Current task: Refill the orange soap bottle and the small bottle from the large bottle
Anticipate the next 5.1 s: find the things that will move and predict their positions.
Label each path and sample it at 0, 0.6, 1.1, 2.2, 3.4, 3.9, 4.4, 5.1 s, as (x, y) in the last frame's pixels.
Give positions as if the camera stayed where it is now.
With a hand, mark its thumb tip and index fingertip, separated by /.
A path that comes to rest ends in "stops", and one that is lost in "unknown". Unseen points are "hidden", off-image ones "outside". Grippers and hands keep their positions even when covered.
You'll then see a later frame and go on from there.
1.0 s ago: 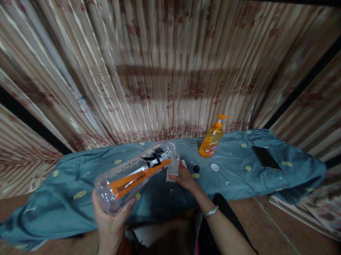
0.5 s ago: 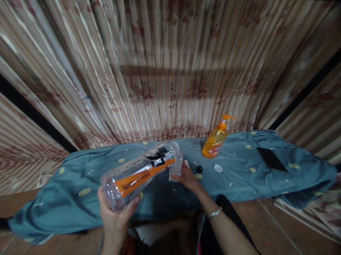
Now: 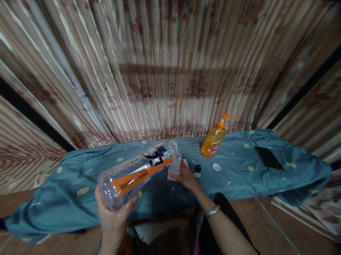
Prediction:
left hand: (137, 192)/(111, 176) (136, 193)/(107, 176) (134, 194)/(107, 176) (136, 191)/(110, 173) (138, 194)/(126, 183) stops

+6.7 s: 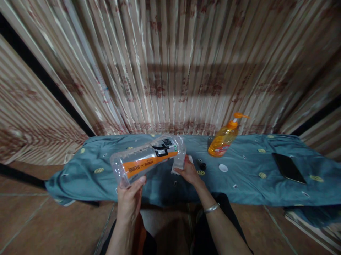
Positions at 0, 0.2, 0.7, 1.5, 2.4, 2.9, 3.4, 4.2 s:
left hand: (147, 175)/(136, 168) (146, 174)/(135, 166) (146, 173)/(132, 160) (146, 173)/(134, 164) (147, 174)/(134, 163) (147, 174)/(134, 164) (146, 174)/(133, 163) (146, 173)/(131, 158)

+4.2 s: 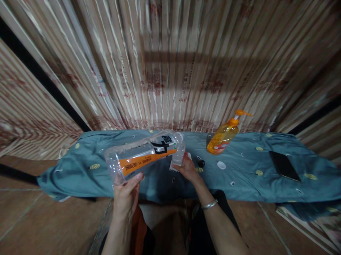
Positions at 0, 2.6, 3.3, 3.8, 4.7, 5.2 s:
large clear bottle with orange and silver label: (143, 156) (143, 163) stops
left hand: (144, 171)/(128, 155) (139, 179)/(128, 171) (140, 178)/(131, 173) (138, 181)/(131, 174) (139, 177)/(132, 173) (138, 177)/(134, 172)

